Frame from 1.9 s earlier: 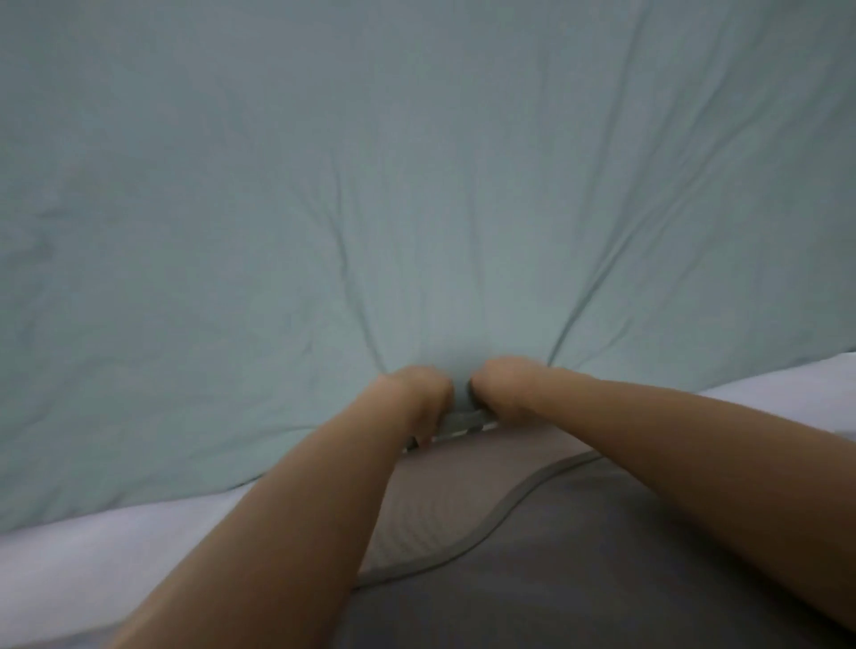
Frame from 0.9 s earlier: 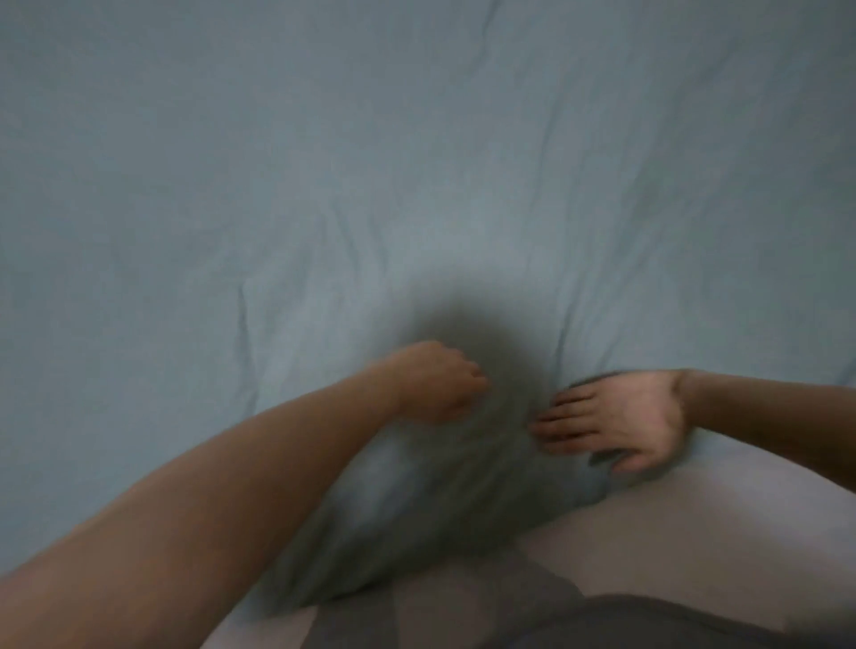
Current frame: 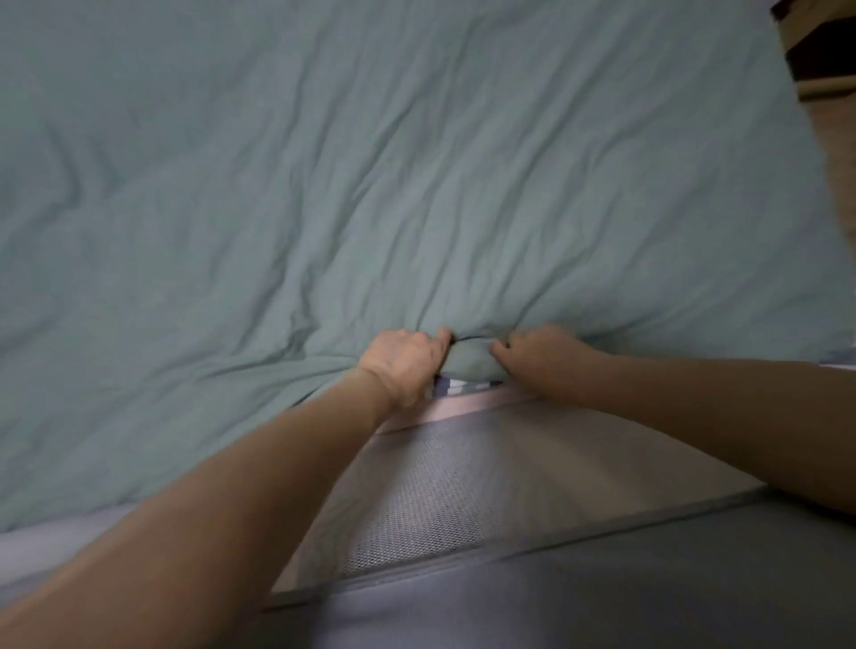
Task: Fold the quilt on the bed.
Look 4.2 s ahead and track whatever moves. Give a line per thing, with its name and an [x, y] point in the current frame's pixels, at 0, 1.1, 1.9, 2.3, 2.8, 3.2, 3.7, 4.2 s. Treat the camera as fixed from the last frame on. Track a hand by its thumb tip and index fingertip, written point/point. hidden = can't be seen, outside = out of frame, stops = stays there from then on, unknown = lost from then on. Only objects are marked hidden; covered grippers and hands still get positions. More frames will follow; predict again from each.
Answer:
teal quilt with striped underside: [401, 187] [446, 116] [681, 56] [708, 73] [693, 112] [707, 107] [228, 17] [228, 17]
left hand: [439, 372]/[445, 336] [595, 288]/[595, 248] [840, 220]/[827, 171] [855, 213]/[838, 168] [833, 224]/[821, 177] outside/[842, 169] outside outside
right hand: [528, 369]/[524, 363] [642, 226]/[663, 195] [831, 255]/[811, 253] [837, 234]/[816, 250] outside/[853, 290] [813, 274]/[785, 287] outside outside

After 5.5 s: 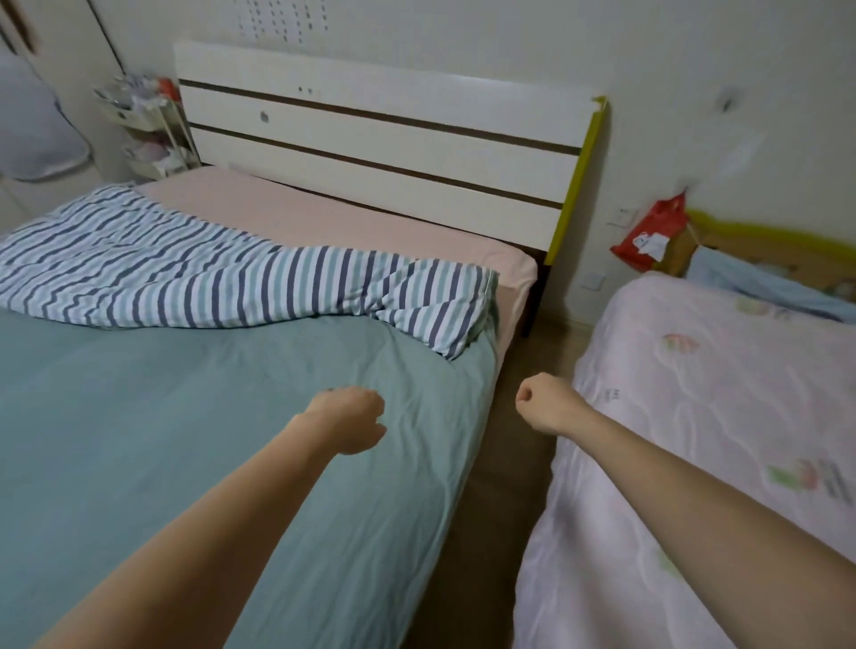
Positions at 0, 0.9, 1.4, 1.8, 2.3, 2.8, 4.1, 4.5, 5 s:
teal quilt with striped underside: [187, 388] [378, 321] [356, 312] [288, 343] [342, 363] [410, 343] [408, 372] [377, 391] [319, 438]
left hand: [383, 419]/[375, 410] [460, 336]/[451, 311] [445, 308]/[446, 305] [442, 344]/[439, 341] [464, 377]/[463, 372] [512, 353]/[490, 315] [488, 408]/[506, 378] [462, 458]/[469, 422] [394, 488]/[412, 462]
right hand: [523, 400]/[521, 411] [480, 294]/[489, 311] [462, 297]/[463, 301] [443, 330]/[442, 326] [511, 356]/[505, 359] [507, 335]/[513, 321] [520, 358]/[524, 362] [479, 410]/[484, 421] [455, 455]/[464, 458]

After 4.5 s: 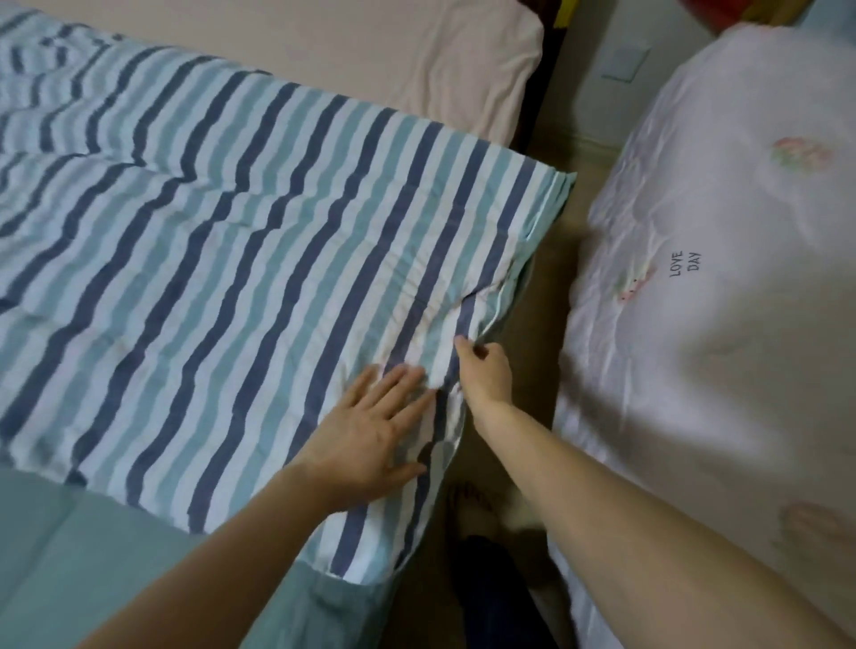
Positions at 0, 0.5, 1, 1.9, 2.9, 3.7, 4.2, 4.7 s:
teal quilt with striped underside: [227, 335] [76, 483] [128, 521] [316, 222] [304, 251] hidden hidden outside
left hand: [432, 457]/[441, 376] [294, 537]/[325, 483] [309, 611]/[348, 567] [493, 192]/[479, 146] [485, 295]/[483, 266] outside outside outside
right hand: [460, 336]/[470, 350] [417, 449]/[437, 439] [425, 530]/[438, 521] [543, 173]/[548, 188] [496, 266]/[489, 287] [337, 620]/outside outside outside

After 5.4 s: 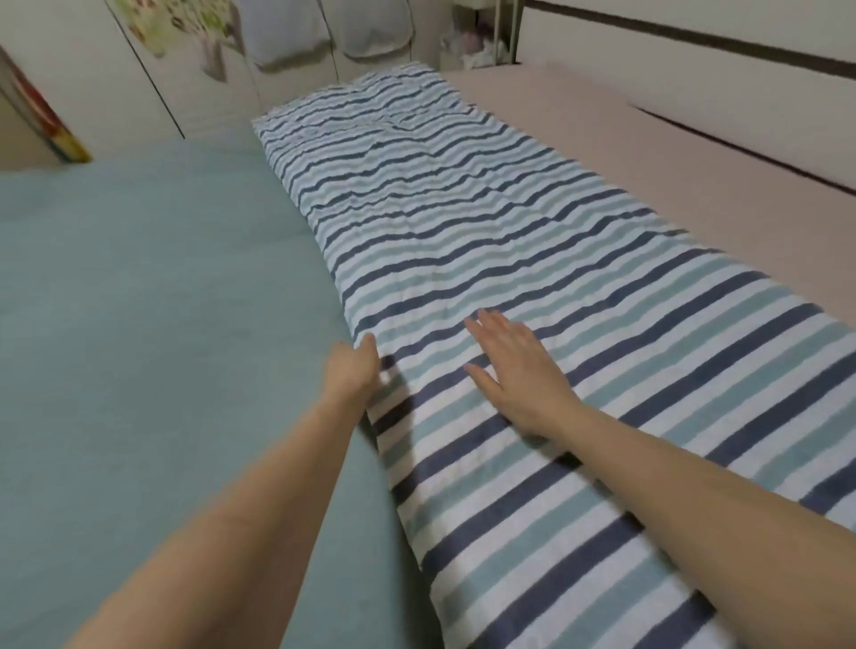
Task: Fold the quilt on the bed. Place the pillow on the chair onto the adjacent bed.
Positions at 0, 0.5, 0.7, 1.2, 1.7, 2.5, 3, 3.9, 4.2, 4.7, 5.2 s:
teal quilt with striped underside: [321, 321] [326, 243] [305, 238] [310, 251] [455, 237] outside stops
left hand: [365, 331]/[347, 341] [351, 268]/[363, 276] [318, 270]/[320, 274] [318, 296]/[309, 281] [519, 306]/[492, 282] outside unknown
right hand: [470, 357]/[470, 311] [417, 269]/[422, 240] [407, 272]/[408, 247] [385, 283]/[385, 256] [587, 293]/[590, 269] outside unknown

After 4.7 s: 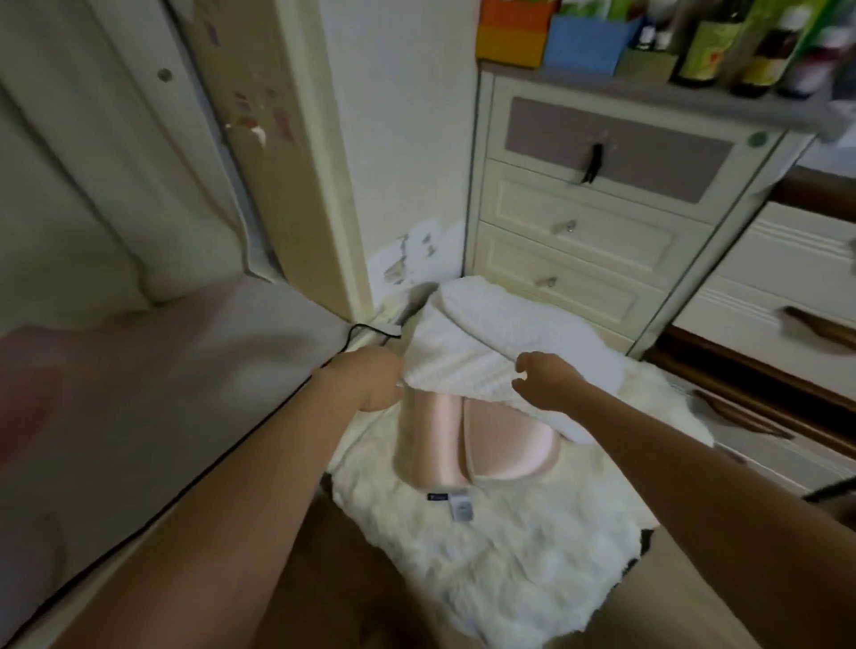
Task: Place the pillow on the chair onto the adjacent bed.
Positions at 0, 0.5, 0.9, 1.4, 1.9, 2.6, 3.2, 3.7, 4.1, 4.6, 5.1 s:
white quilted pillow: [528, 332] [528, 332] [525, 328] [542, 267] [414, 278] outside hidden hidden hidden hidden hidden
left hand: [404, 386]/[401, 366] [461, 306]/[480, 289] [476, 321]/[499, 292] [493, 240]/[501, 234] [377, 262]/[359, 262] unknown
right hand: [515, 377]/[519, 369] [535, 358]/[550, 331] [559, 362]/[564, 341] [604, 270]/[602, 265] [472, 244]/[472, 241] outside unknown

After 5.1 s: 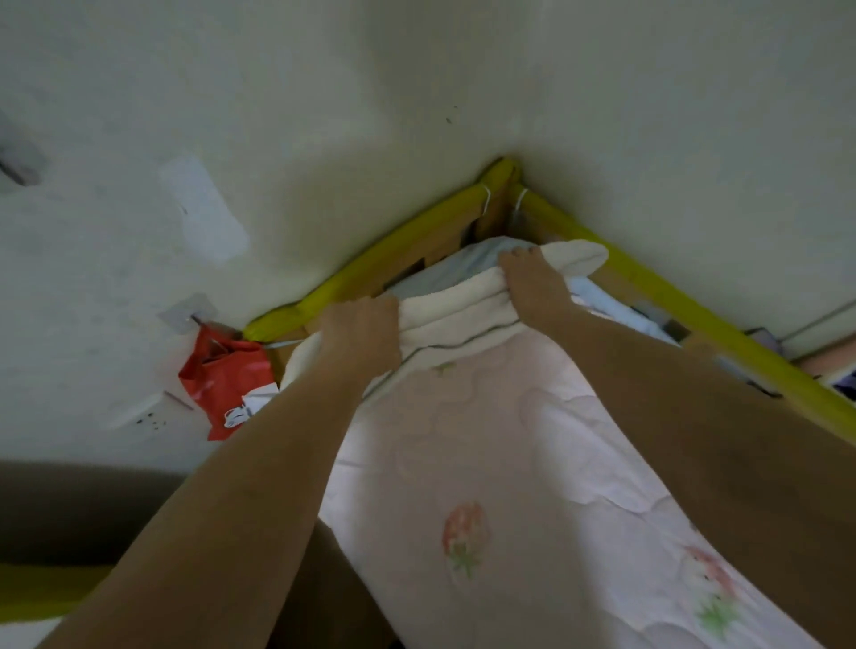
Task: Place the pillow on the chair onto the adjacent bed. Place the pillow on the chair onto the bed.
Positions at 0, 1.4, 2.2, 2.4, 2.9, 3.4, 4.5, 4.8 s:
white quilted pillow: [448, 324] [501, 428] [481, 417] [470, 414] [457, 427] [459, 423] hidden hidden
left hand: [391, 331]/[388, 311] [518, 332]/[489, 322] [484, 325]/[466, 323] [463, 378]/[431, 365] [413, 422]/[375, 397] [455, 429]/[444, 390] unknown
right hand: [512, 279]/[506, 252] [534, 339]/[566, 337] [545, 325]/[549, 307] [466, 358]/[446, 337] [445, 372]/[443, 351] [498, 433]/[507, 406] unknown

